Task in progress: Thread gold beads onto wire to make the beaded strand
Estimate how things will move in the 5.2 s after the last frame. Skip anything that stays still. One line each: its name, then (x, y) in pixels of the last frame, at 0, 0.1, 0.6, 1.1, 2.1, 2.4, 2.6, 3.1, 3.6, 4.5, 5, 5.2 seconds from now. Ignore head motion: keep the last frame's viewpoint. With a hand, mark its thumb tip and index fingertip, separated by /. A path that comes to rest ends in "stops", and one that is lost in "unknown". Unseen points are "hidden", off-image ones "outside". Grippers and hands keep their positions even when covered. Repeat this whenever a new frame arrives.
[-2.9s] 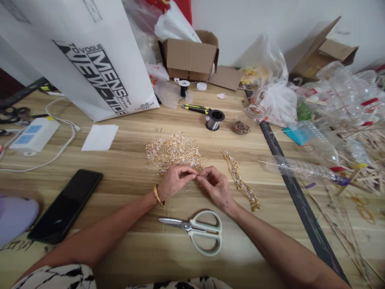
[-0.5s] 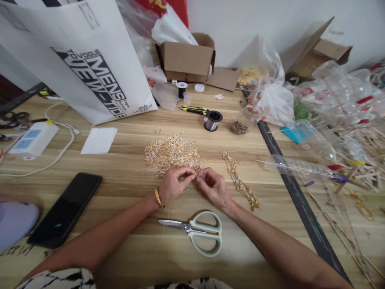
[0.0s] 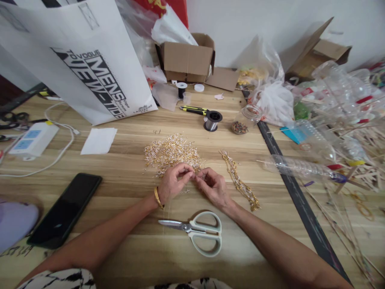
right hand: (196, 179)/(197, 180) (196, 179)/(197, 180) (198, 177)/(199, 179) (198, 178)/(199, 179) (195, 181)/(199, 181) (195, 181)/(197, 180) (196, 180)/(196, 179) (196, 179)/(197, 180) (197, 179)/(196, 180) (205, 171)/(196, 176) (213, 164)/(200, 170) (216, 162)/(203, 167)

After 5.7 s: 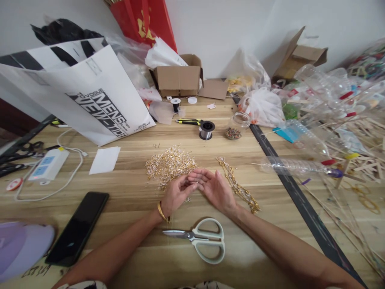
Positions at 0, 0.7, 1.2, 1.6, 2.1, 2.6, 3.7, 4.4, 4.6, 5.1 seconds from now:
left hand: (198, 186)/(197, 182) (218, 221)/(208, 210) (213, 210)/(210, 213) (197, 184)/(193, 182) (197, 182)/(194, 182) (200, 187)/(197, 185) (196, 185)/(197, 186) (194, 183)/(195, 184) (193, 183)/(195, 184) (196, 187)/(196, 189)
right hand: (216, 170)/(198, 172) (217, 166)/(199, 171) (216, 166)/(200, 171) (218, 168)/(202, 170) (216, 181)/(201, 171) (209, 199)/(194, 178) (199, 181)/(195, 180) (199, 183)/(197, 189) (196, 188)/(194, 194) (195, 192)/(196, 197)

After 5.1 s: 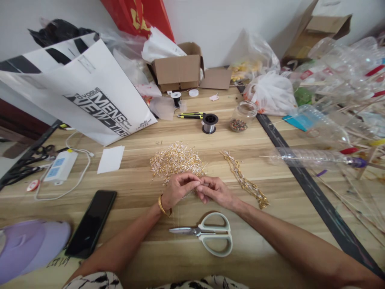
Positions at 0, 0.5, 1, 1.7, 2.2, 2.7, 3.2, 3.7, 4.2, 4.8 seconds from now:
right hand: (198, 188)/(200, 193) (197, 185)/(198, 190) (196, 189)/(198, 193) (194, 190)/(198, 195) (195, 190)/(199, 193) (195, 191)/(197, 194) (195, 190)/(198, 193) (195, 191)/(197, 194) (200, 186)/(202, 180) (199, 185)/(198, 186)

